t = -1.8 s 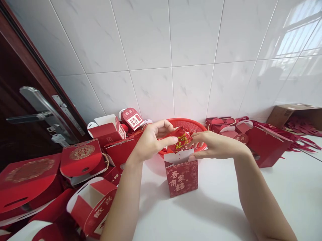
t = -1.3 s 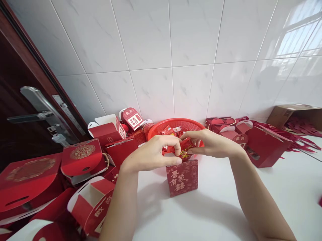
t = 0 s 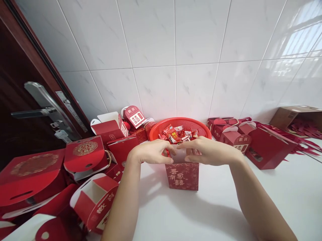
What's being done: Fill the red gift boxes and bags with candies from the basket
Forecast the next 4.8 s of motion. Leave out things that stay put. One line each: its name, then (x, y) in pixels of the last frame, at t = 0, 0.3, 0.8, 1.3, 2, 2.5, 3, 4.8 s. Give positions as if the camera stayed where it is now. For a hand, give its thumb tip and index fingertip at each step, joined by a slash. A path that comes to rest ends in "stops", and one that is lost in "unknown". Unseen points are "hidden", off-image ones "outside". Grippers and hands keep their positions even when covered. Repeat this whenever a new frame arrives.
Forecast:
red floral gift bag with gold characters: (183, 173) (186, 172) (187, 170) (187, 172) (218, 173) (304, 184) (298, 174) (298, 174)
open red gift box with white interior: (110, 129) (110, 129) (110, 129) (110, 129) (110, 129) (110, 129) (110, 129) (207, 189)
left hand: (172, 162)/(176, 159) (178, 167)/(182, 155) (176, 153)/(177, 154) (175, 157)/(175, 153) (177, 156)/(177, 150) (179, 152)/(178, 150) (184, 151)/(181, 149) (211, 215)/(192, 225)
right hand: (188, 158)/(177, 155) (194, 153)/(185, 142) (193, 147)/(196, 154) (194, 153)/(200, 154) (235, 160)/(238, 168) outside (272, 153)/(271, 151) (216, 188)/(210, 162)

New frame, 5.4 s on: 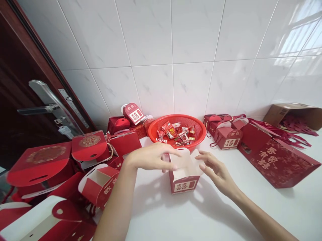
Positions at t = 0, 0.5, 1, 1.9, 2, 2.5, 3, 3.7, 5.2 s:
handful of assorted wrapped candies: hidden hidden (183, 135) (184, 130) (184, 130) (181, 129) (186, 123) (189, 120) (192, 120)
left hand: (178, 168)/(182, 157) (172, 151)/(175, 149) unknown
right hand: (201, 162)/(195, 160) (187, 138)/(187, 134) (185, 143)/(183, 137) (185, 129)/(184, 129) (185, 128)/(184, 128) (179, 131)/(181, 131) (185, 122)/(187, 122) (187, 116)/(188, 118) (187, 122)/(189, 120)

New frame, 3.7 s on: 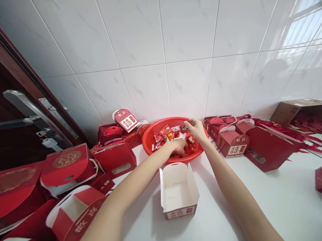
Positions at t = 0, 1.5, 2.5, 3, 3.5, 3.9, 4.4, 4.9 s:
red-wrapped candy: hidden hidden hidden hidden hidden (175, 136) (172, 132) (173, 128)
left hand: (183, 156)/(187, 154) (174, 148)/(179, 146) (165, 141)/(164, 139) (173, 142)/(173, 140) (173, 164)/(171, 159) (175, 143)/(180, 139) (175, 137)/(178, 129) (176, 133)/(177, 122)
right hand: (184, 122)/(185, 124) (185, 128)/(186, 125) (187, 124)/(190, 122) (187, 125)/(189, 123) (185, 126)/(187, 123) (184, 127)/(186, 124) (182, 129)/(183, 125) (179, 135)/(180, 131)

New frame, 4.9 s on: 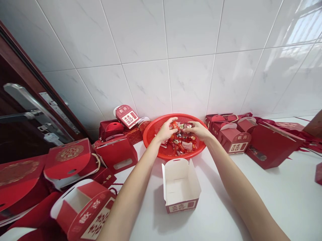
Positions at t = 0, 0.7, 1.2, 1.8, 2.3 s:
left hand: (178, 129)/(179, 119) (184, 130)/(182, 129) (180, 124)/(180, 122) (180, 132)/(180, 121) (168, 136)/(169, 136)
right hand: (181, 131)/(182, 128) (183, 125)/(185, 122) (185, 124)/(186, 122) (183, 127)/(183, 124) (182, 132)/(183, 129)

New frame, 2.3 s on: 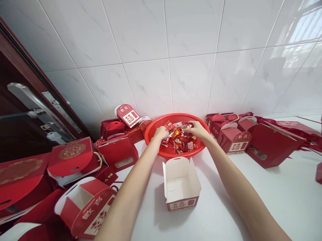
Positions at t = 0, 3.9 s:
handful of assorted wrapped candies: (187, 128) (192, 121)
left hand: (169, 135)/(169, 135) (181, 126)/(178, 128)
right hand: (183, 131)/(183, 128) (188, 121)/(188, 120)

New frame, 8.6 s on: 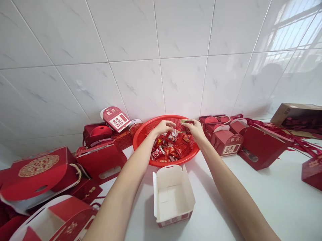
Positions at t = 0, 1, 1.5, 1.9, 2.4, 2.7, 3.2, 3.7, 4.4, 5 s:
white and red wrapped candy: (174, 131) (179, 125) (177, 133) stops
left hand: (171, 131)/(176, 127) (178, 132)/(175, 130) (170, 134)/(170, 132) (166, 139)/(166, 137) (166, 142)/(163, 139) (165, 140)/(162, 139) (173, 147)/(172, 145) (172, 137)/(171, 137) (172, 133)/(173, 129) (175, 153)/(177, 147)

